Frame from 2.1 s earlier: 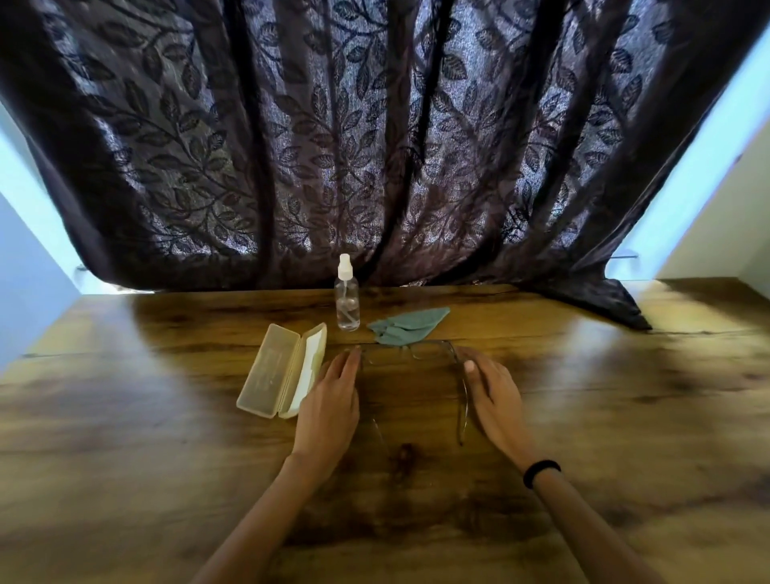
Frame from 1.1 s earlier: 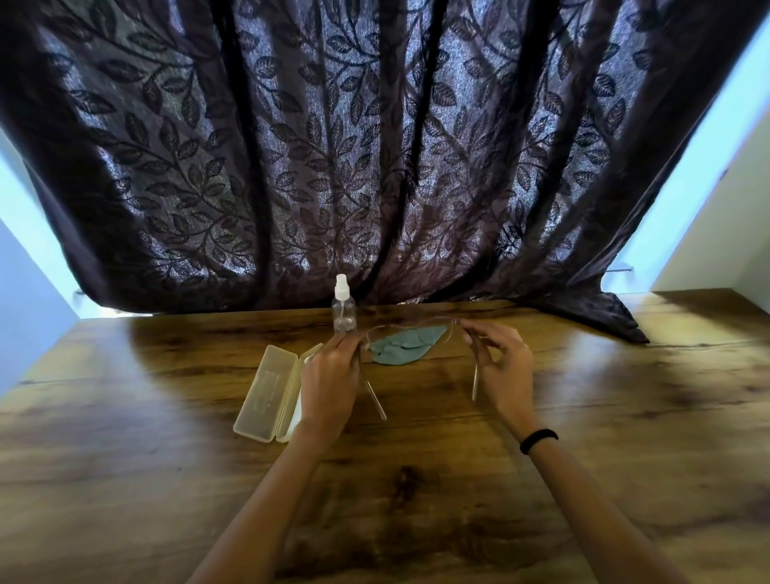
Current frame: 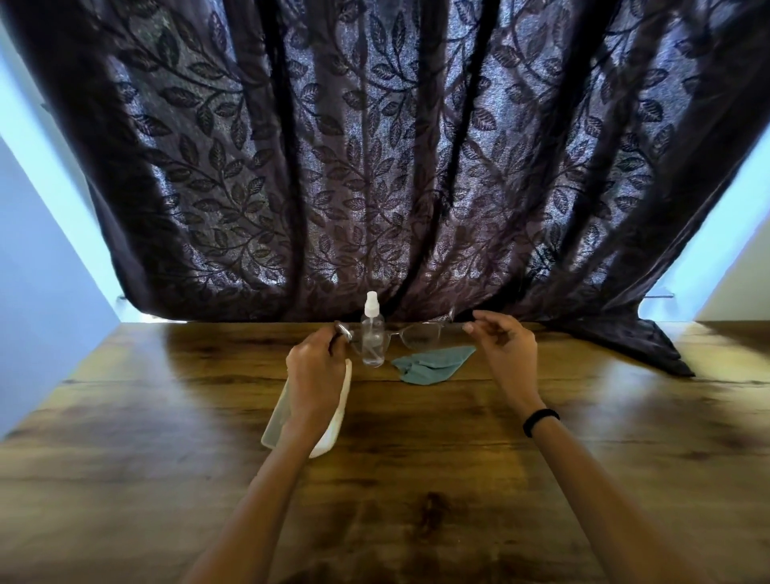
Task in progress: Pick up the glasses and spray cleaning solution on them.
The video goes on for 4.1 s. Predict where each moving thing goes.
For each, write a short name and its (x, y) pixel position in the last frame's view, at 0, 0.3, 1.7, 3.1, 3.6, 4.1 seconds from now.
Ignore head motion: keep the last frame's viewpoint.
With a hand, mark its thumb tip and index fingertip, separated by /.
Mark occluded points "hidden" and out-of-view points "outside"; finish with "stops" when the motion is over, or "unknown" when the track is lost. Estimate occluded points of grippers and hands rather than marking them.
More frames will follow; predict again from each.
clear-framed eyeglasses: (395, 334) (360, 325) (417, 320) (422, 322) (426, 321) (429, 322)
clear spray bottle with white nozzle: (373, 332) (373, 332) (472, 400) (434, 398) stops
left hand: (343, 338)/(342, 343) (304, 333)/(305, 332) (368, 329)/(364, 319) (378, 323)/(377, 319) stops
right hand: (466, 328)/(472, 313) (402, 318)/(411, 303) (470, 397)/(487, 346) (408, 376)/(413, 313) (409, 376)/(421, 312) (403, 364)/(415, 307)

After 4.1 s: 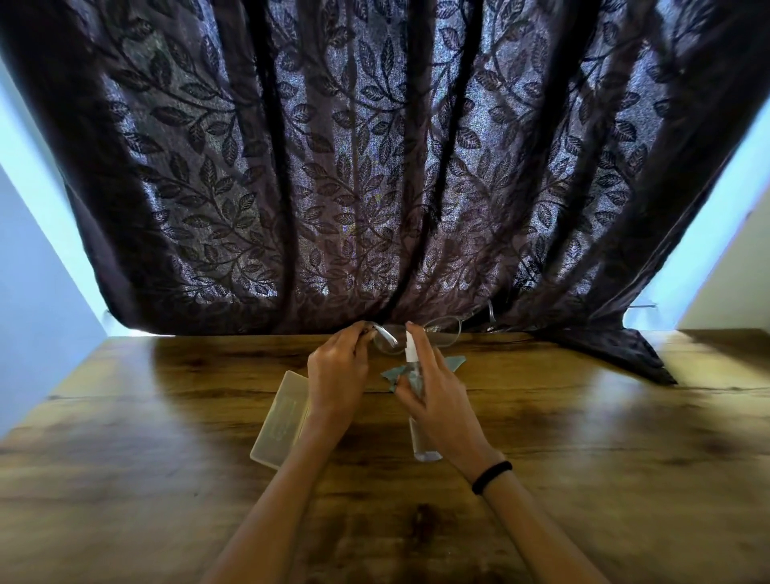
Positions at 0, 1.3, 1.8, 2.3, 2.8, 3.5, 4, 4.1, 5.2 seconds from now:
clear-framed eyeglasses: (416, 332) (415, 334) (415, 336) (417, 338) (417, 343) (423, 345) (421, 345) (423, 346) (424, 338)
clear spray bottle with white nozzle: (420, 403) (473, 400) (495, 390) (509, 397) (521, 391) (521, 391) (521, 391) (521, 391) (489, 378)
left hand: (368, 332)/(368, 327) (368, 342)/(366, 331) (366, 343)/(365, 333) (367, 344)/(367, 335) (365, 341)/(364, 334) (422, 341)/(424, 319) (408, 349)/(424, 331) (397, 343)/(406, 329) (374, 341)/(381, 324)
right hand: (391, 374)/(402, 318) (444, 371)/(452, 324) (472, 374)/(519, 321) (485, 377)/(531, 332) (469, 336)/(469, 318) (445, 333)/(439, 321) (435, 343)/(428, 327) (448, 342)/(445, 318) (462, 338)/(481, 290)

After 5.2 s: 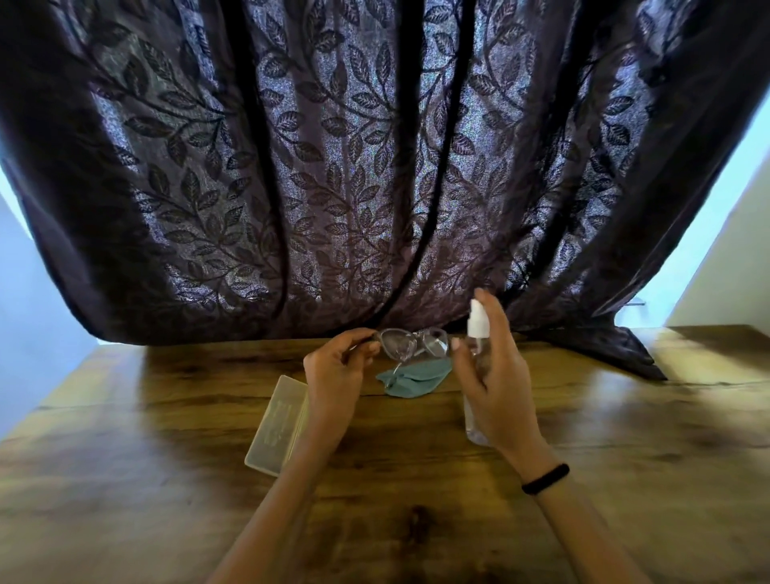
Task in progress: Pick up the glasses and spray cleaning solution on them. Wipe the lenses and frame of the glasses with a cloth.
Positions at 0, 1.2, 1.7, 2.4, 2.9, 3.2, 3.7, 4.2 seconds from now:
clear-framed eyeglasses: (416, 341) (407, 330) (406, 329) (379, 326) (378, 324) (388, 331) (381, 347) (379, 350)
clear spray bottle with white nozzle: (478, 379) (507, 377) (511, 394) stops
teal cleaning cloth: (414, 378) (414, 378) (414, 378) (405, 374) (406, 378) (398, 349) (380, 345) (382, 343)
left hand: (367, 344)/(373, 328) (356, 340)/(362, 323) (357, 339)/(360, 324) (335, 344)/(335, 326) (339, 347)/(338, 332) (354, 348)/(356, 334) (364, 348)/(373, 342) (363, 344)/(370, 335)
right hand: (454, 339)/(471, 292) (484, 353)/(516, 320) (501, 362)/(531, 336) (413, 378)/(408, 366) (420, 369)/(416, 369) (407, 339)/(406, 324) (380, 351)/(374, 333) (391, 339)/(383, 317)

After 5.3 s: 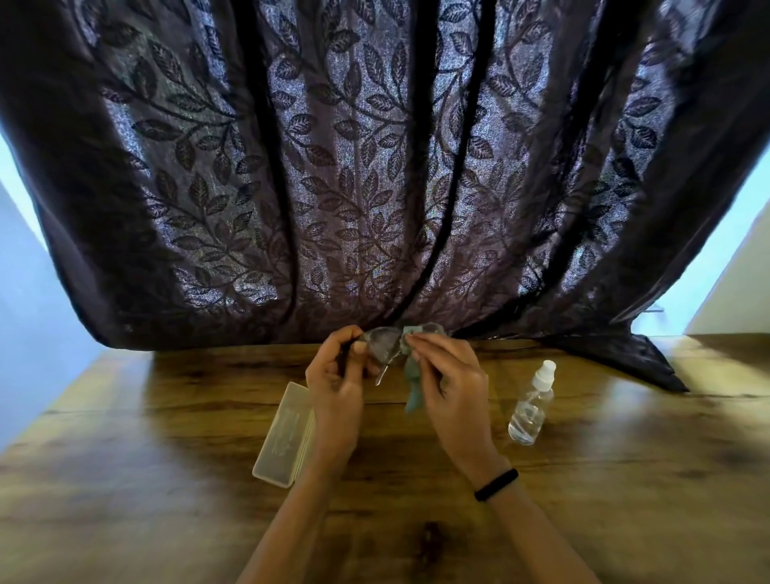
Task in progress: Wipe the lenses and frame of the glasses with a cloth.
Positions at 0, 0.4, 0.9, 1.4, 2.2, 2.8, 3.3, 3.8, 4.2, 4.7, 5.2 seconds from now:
clear-framed eyeglasses: (401, 340) (405, 336) (412, 340) (417, 353) (416, 340) (417, 333) (417, 334) (415, 328) (407, 327) (409, 330) (375, 341)
teal cleaning cloth: (413, 362) (379, 330) (448, 361) (450, 360) (437, 337) (445, 326) (449, 346) (432, 367) (463, 431) (454, 434) (454, 434)
left hand: (359, 339)/(364, 329) (355, 341)/(361, 327) (356, 341)/(363, 332) (371, 353)/(384, 376) (366, 341)/(382, 362) (366, 341)/(385, 357) (361, 341)/(379, 359) (362, 338)/(379, 353) (350, 341)/(367, 356) (343, 335)/(365, 355) (334, 359)/(348, 356)
right hand: (416, 354)/(409, 332) (381, 361)/(369, 333) (458, 349)/(458, 329) (457, 334)/(454, 316) (433, 344)/(430, 323) (442, 330)/(439, 311) (452, 324)/(453, 304) (442, 350)/(444, 329) (462, 415)/(456, 399) (441, 348)/(439, 329) (459, 316)/(453, 307)

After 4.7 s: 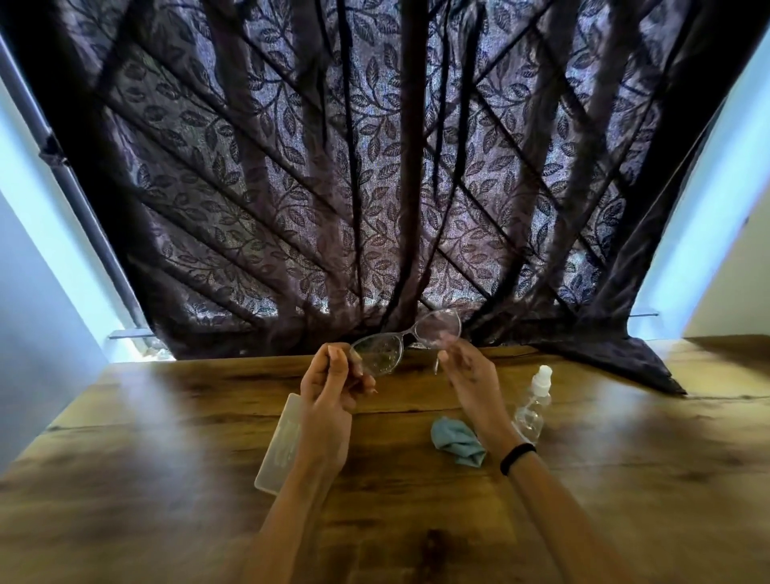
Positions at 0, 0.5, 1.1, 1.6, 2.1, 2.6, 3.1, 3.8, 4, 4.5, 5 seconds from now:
clear-framed eyeglasses: (407, 338) (374, 350) (384, 384) (361, 362) (368, 359) (389, 354) (385, 351) (390, 340) (378, 345) (385, 354) (384, 353)
teal cleaning cloth: (457, 441) (457, 441) (457, 441) (457, 441) (439, 423) (353, 369) (354, 359) (356, 355) (351, 366) (408, 356) (410, 352)
left hand: (343, 344)/(364, 364) (334, 368)/(347, 365) (356, 372)/(361, 372) (317, 365)/(317, 359) (323, 367)/(326, 354) (336, 362)/(338, 348) (331, 358)/(332, 342) (326, 356)/(330, 336) (321, 360)/(320, 340) (329, 364)/(331, 338) (327, 362)/(327, 335)
right hand: (439, 355)/(437, 336) (456, 324)/(449, 315) (418, 338)/(411, 315) (450, 405)/(442, 394) (440, 404)/(439, 401) (360, 381)/(346, 359) (366, 380)/(347, 356) (373, 377)/(349, 343) (370, 383)/(346, 368) (407, 353)/(408, 330) (423, 355)/(418, 322)

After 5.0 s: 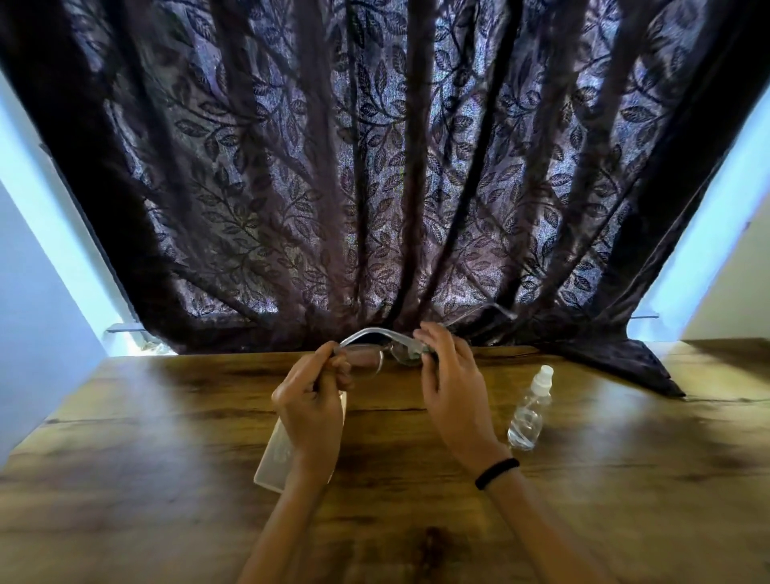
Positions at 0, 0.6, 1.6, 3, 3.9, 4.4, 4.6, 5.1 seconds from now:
teal cleaning cloth: (414, 349) (424, 350) (406, 342) (410, 348) (397, 354) (406, 360) (395, 380) (424, 359)
left hand: (328, 358)/(329, 331) (327, 361)/(330, 335) (332, 356)/(340, 335) (333, 352)/(344, 333) (334, 358)/(337, 329) (344, 364)/(346, 335) (341, 363)/(344, 334) (332, 355)/(338, 330)
right hand: (425, 353)/(420, 320) (420, 360)/(425, 317) (411, 347)/(416, 319) (420, 355)/(419, 329) (399, 360)/(408, 333) (393, 376)/(399, 349) (383, 381)/(401, 356) (441, 353)/(443, 323)

